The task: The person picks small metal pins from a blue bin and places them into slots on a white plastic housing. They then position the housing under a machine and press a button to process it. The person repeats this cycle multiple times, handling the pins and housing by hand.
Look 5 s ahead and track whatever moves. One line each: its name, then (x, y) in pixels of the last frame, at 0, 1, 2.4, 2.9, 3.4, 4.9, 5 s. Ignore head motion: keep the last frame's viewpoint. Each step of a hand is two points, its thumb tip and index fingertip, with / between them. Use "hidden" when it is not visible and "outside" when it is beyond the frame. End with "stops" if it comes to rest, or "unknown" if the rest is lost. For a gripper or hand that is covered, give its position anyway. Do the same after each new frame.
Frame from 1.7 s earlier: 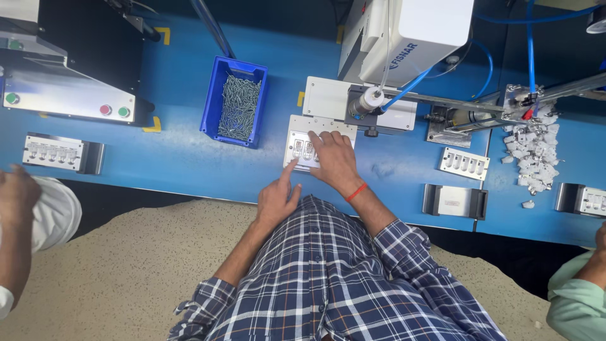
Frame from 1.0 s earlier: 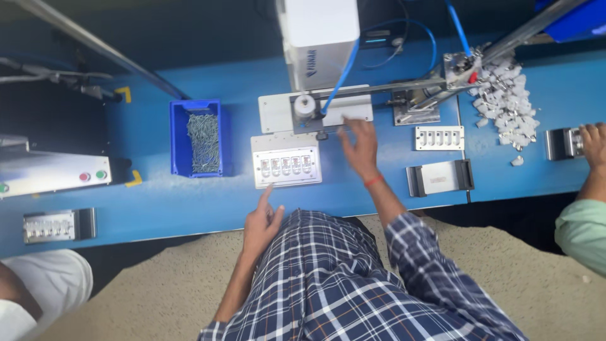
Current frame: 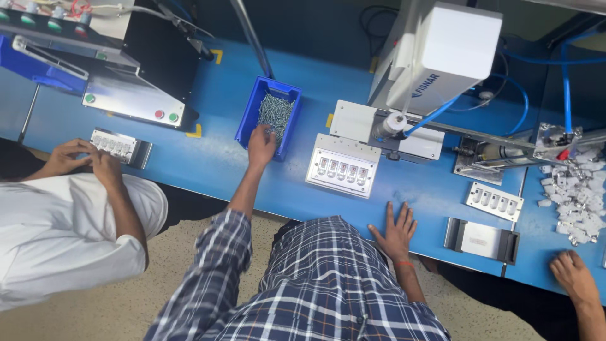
bunch of small metal pins: hidden (267, 133) (262, 135) (262, 133) (262, 142) (334, 201) (336, 200)
left hand: (276, 128)/(270, 119) (279, 127)/(275, 126) (262, 120)/(267, 118) (261, 119)/(264, 117) (258, 127)/(262, 126) (332, 201)/(340, 196) (333, 202)/(341, 198)
right hand: (365, 222)/(390, 195) (361, 221)/(389, 192) (358, 221)/(386, 191) (359, 222)/(387, 191) (365, 232)/(382, 210) (387, 187)/(392, 186) (389, 187)/(393, 187)

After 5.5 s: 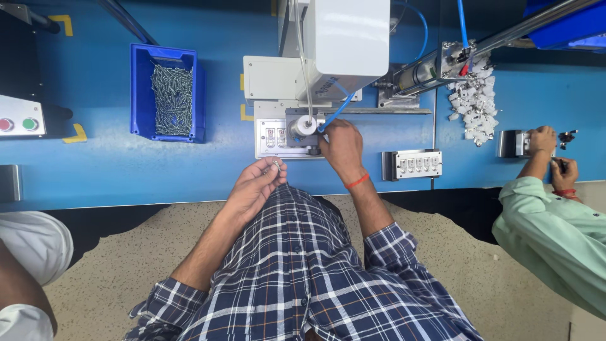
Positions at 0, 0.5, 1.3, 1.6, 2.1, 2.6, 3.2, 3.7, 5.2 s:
bunch of small metal pins: (276, 165) (278, 165) (284, 167) (284, 166) (294, 174) (284, 166) (280, 176) (291, 177) (268, 159)
left hand: (274, 165)/(282, 162) (279, 163)/(288, 165) (284, 165)/(292, 166) (283, 166)/(293, 167) (295, 173)/(302, 173) (291, 160)/(297, 159) (295, 175)/(297, 172) (298, 180)/(295, 177) (273, 159)/(281, 161)
right hand: (322, 136)/(324, 133) (326, 135)/(326, 130) (326, 133)/(327, 130) (330, 134)/(330, 129) (312, 172)/(311, 160) (333, 137)/(334, 130) (332, 147)/(337, 143) (296, 176)/(301, 172) (276, 160)/(272, 152)

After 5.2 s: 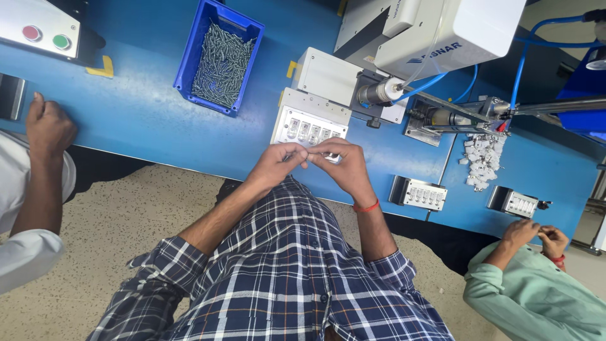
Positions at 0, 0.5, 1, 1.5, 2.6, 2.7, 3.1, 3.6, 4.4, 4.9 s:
white five-slot housing tray: (310, 132) (310, 132) (310, 132) (310, 132) (310, 132) (310, 132) (310, 132) (306, 129) (213, 71) outside
white slotted plastic tray: hidden hidden hidden outside outside outside outside outside outside (198, 138)
bunch of small metal pins: (301, 153) (279, 154) (284, 151) (293, 155) hidden hidden hidden hidden hidden hidden
left hand: (305, 154)/(309, 158) (280, 158)/(287, 146) (290, 160)/(290, 135) (297, 163)/(297, 152) (227, 108)/(231, 101) (227, 102)/(225, 92) (243, 125)/(242, 112) (245, 156)/(247, 151) (216, 175)/(216, 169) (215, 167)/(215, 162)
right hand: (311, 158)/(310, 149) (308, 132)/(310, 127) (293, 158)/(293, 146) (296, 157)/(295, 150) (300, 131)/(300, 122) (299, 130)/(299, 121) (298, 127)/(304, 115) (310, 150)/(312, 111) (204, 99)/(208, 49) (227, 159)/(213, 134)

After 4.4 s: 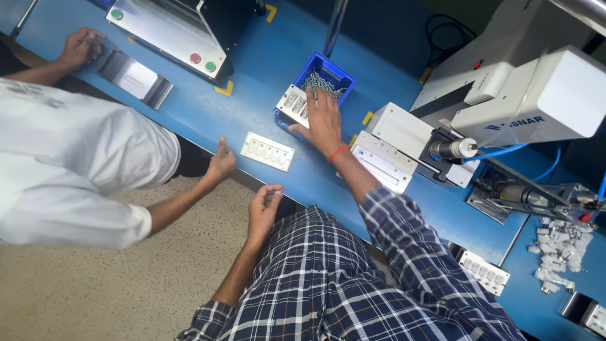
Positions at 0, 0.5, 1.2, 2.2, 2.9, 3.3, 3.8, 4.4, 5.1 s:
white five-slot housing tray: (303, 108) (129, 75) stops
white five-slot housing tray: (484, 273) (484, 273) (489, 282) (377, 178) stops
white slotted plastic tray: (267, 152) (273, 157) (489, 241) stops
left hand: (280, 192)/(282, 188) (282, 186)/(283, 181) (311, 184)/(314, 181) (340, 173)/(333, 159) (337, 177)/(330, 163) (308, 192)/(303, 180) (306, 164)/(306, 160) (319, 135)/(316, 113) (311, 99)/(311, 92)
right hand: (293, 127)/(310, 90) (291, 183)/(287, 159) (461, 245)/(483, 237) (360, 191)/(372, 159) (454, 195)/(472, 184) (496, 115)/(511, 99) (382, 226)/(408, 214) (370, 220)/(406, 208) (367, 218)/(406, 205)

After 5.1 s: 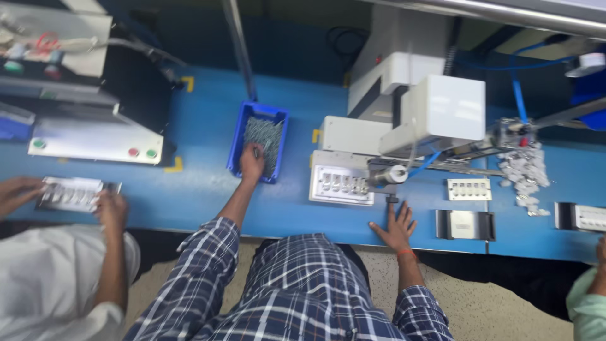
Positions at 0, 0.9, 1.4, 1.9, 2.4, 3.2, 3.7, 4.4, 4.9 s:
bunch of small metal pins: (256, 150) (262, 156) (270, 158) (266, 163) (343, 205) (361, 219) (376, 226) (363, 213) (382, 214)
left hand: (264, 139)/(261, 134) (264, 145)/(262, 136) (264, 145)/(265, 137) (255, 144)/(261, 142) (340, 196)/(347, 203) (364, 219)/(366, 221) (385, 228)/(388, 228) (369, 214)/(371, 216) (387, 214)/(388, 218)
right hand: (363, 221)/(390, 193) (373, 227)/(394, 197) (388, 233)/(393, 203) (387, 232)/(392, 204) (377, 223)/(379, 208) (375, 222)/(375, 213) (397, 219)/(391, 217) (403, 190)/(405, 185) (399, 221)/(398, 213)

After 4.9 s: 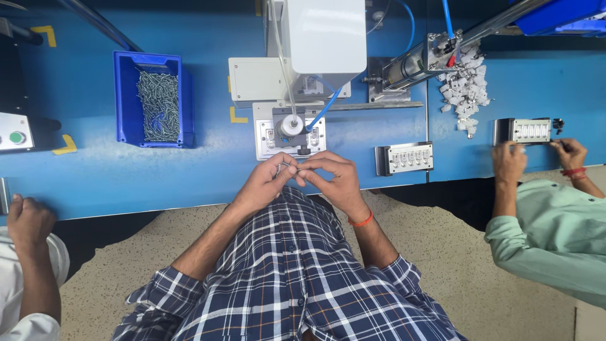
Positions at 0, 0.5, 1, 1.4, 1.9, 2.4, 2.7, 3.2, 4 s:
bunch of small metal pins: (287, 168) (264, 166) (279, 170) (290, 170) (269, 171) (273, 170) (278, 171) (253, 180) (230, 179)
left hand: (293, 166)/(298, 170) (270, 157)/(280, 168) (281, 161)/(286, 182) (291, 162)/(294, 182) (269, 167)/(278, 164) (277, 173)/(286, 161) (280, 176)/(285, 165) (251, 176)/(258, 166) (234, 180)/(235, 172)
right hand: (303, 173)/(302, 164) (312, 138)/(315, 134) (305, 163)/(305, 153) (298, 171)/(298, 166) (313, 135)/(315, 130) (319, 135)/(328, 134) (283, 172)/(286, 162) (273, 169)/(272, 163) (251, 135)/(251, 132)

